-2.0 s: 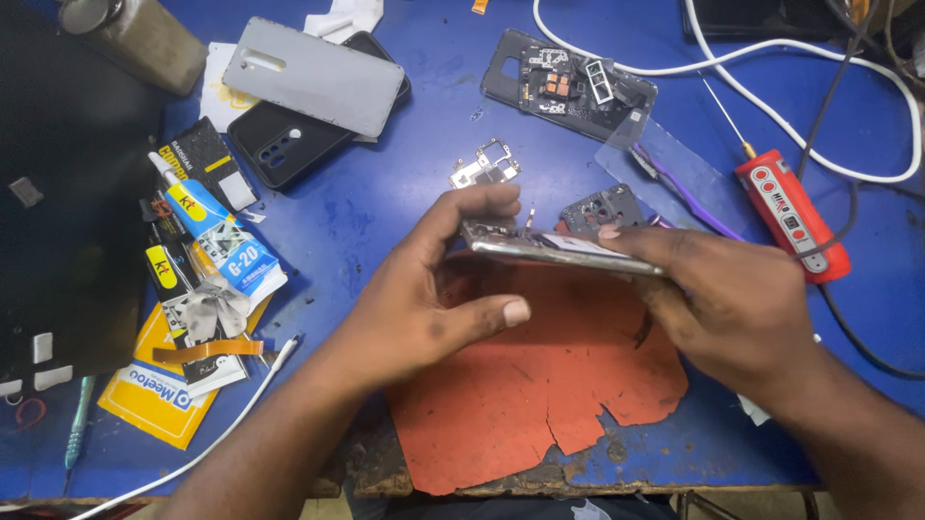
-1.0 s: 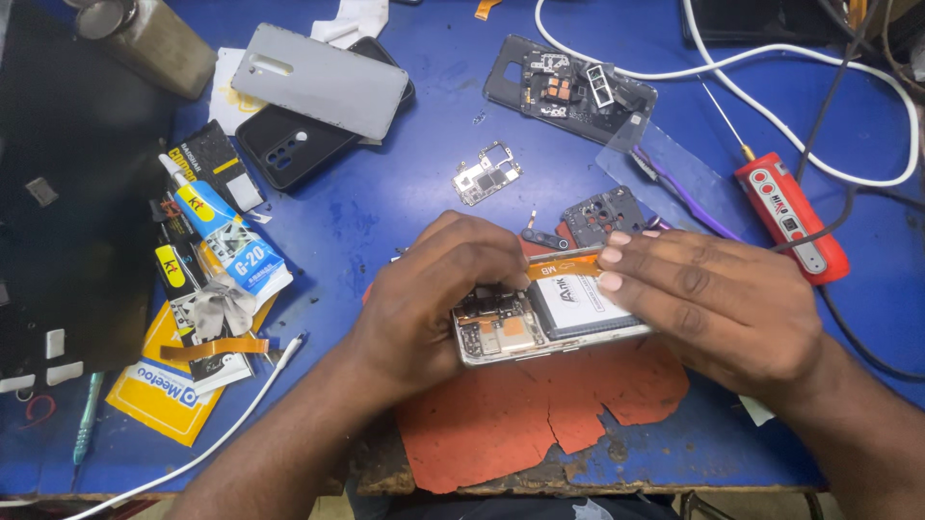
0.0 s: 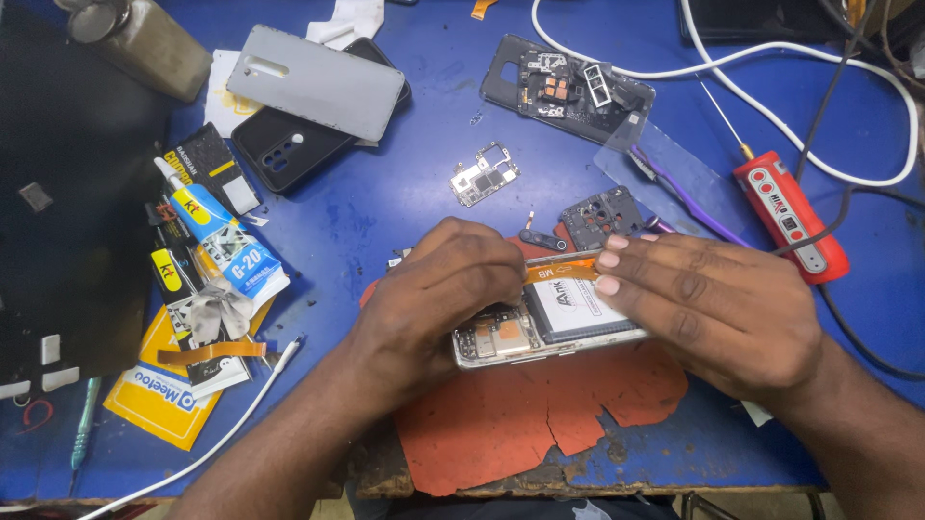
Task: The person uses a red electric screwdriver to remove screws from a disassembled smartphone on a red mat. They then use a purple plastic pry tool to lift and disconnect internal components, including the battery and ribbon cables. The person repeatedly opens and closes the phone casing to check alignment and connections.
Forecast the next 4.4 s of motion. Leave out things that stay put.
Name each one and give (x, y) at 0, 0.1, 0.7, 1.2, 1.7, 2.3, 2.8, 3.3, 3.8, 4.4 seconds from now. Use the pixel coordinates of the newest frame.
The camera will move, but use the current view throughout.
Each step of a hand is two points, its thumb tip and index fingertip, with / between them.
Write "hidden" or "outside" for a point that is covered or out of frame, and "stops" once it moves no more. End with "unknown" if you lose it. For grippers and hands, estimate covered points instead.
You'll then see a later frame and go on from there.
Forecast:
black smartphone with exposed battery: (564, 309) (563, 306) (562, 285) (561, 278) (563, 287) (561, 289) (562, 286) (570, 271) (570, 266) (579, 257)
left hand: (522, 337)/(517, 292) (519, 331)/(513, 289) (493, 293)/(496, 274) (514, 301)/(502, 274) (538, 306)/(533, 271) (539, 310)/(539, 273) (537, 310)/(531, 275) (514, 293)/(515, 273) (514, 287)/(520, 270) (497, 275)/(512, 246)
right hand: (620, 300)/(604, 274) (625, 295)/(606, 271) (619, 303)/(596, 265) (604, 307)/(591, 239) (563, 325)/(582, 248) (569, 330)/(585, 251) (564, 323)/(600, 246) (570, 324)/(614, 224) (573, 324)/(616, 216) (638, 263)/(642, 197)

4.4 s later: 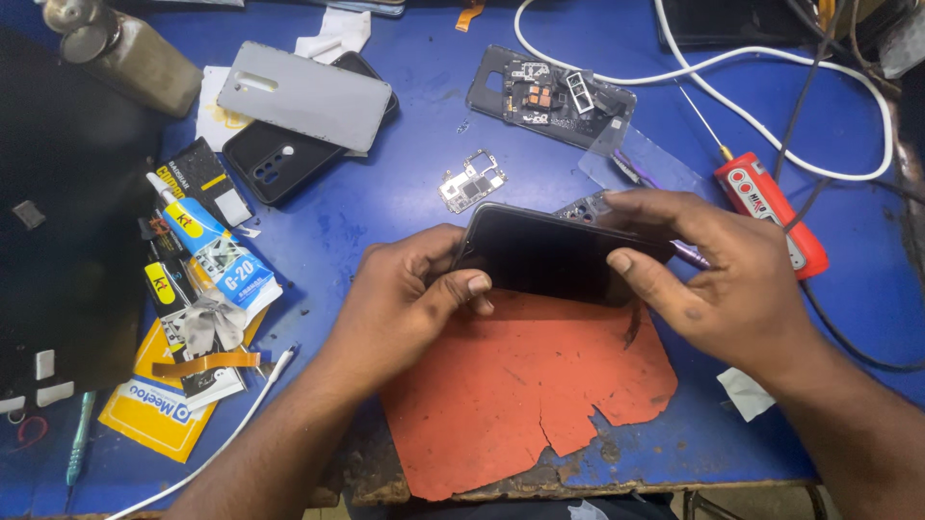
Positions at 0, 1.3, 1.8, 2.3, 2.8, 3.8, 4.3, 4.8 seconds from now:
black smartphone with exposed battery: (561, 256) (561, 254) (546, 271) (540, 278) (544, 272) (549, 231) stops
left hand: (483, 275)/(497, 248) (473, 266)/(487, 244) (471, 270)/(472, 174) (459, 279)/(463, 173) (444, 240)/(484, 193) (502, 240)/(512, 211) (508, 249)/(520, 229) (503, 241)/(515, 222)
right hand: (617, 260)/(618, 197) (615, 275)/(606, 234) (597, 305)/(601, 285) (581, 323)/(580, 286) (579, 326)/(590, 264) (595, 269)/(594, 188) (594, 277)/(594, 208) (596, 270)/(600, 186)

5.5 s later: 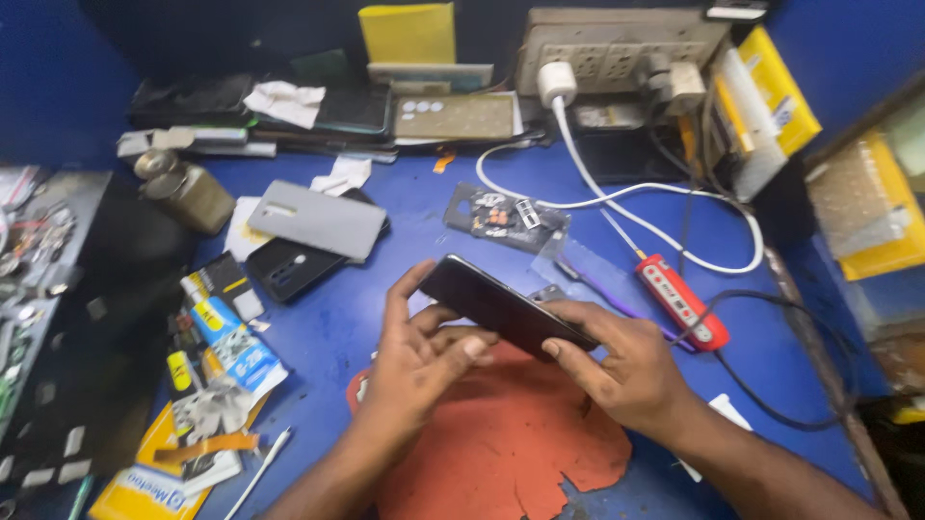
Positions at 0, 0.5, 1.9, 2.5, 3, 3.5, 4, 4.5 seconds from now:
black smartphone with exposed battery: (506, 309) (496, 342) (539, 376) (533, 374) (531, 370) (529, 370) (526, 370) (512, 351)
left hand: (476, 341)/(427, 266) (505, 389)/(417, 268) (528, 433)/(499, 309) (532, 427)/(494, 305) (529, 420)/(488, 294) (528, 417)/(489, 294) (528, 420)/(489, 294) (523, 406)/(461, 283)
right hand: (554, 348)/(547, 308) (524, 390)/(513, 359) (533, 380)/(529, 358) (538, 381)/(543, 356) (571, 357)/(567, 343) (548, 384)/(517, 354) (534, 391)/(511, 352) (526, 397)/(515, 345)

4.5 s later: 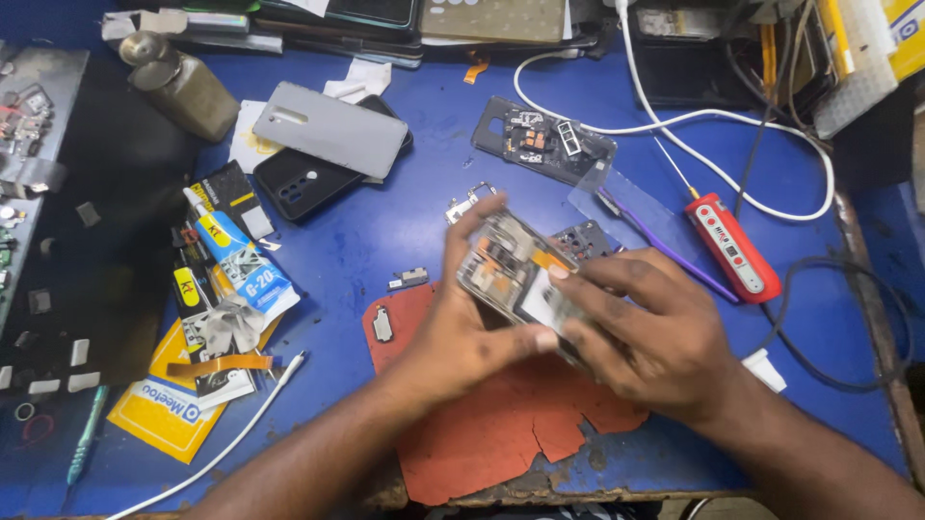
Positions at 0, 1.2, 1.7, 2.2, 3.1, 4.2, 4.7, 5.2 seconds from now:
black smartphone with exposed battery: (535, 285) (698, 128) stops
white-framed smartphone: hidden hidden hidden hidden outside hidden (477, 477) (510, 488)
left hand: (550, 339)/(492, 202) (463, 255)/(426, 161) (99, 435)/(103, 441) outside outside (202, 449)/(245, 418) (434, 423)/(468, 419) (450, 393)/(486, 406)
right hand: (556, 330)/(551, 273) (748, 141)/(750, 133) unknown

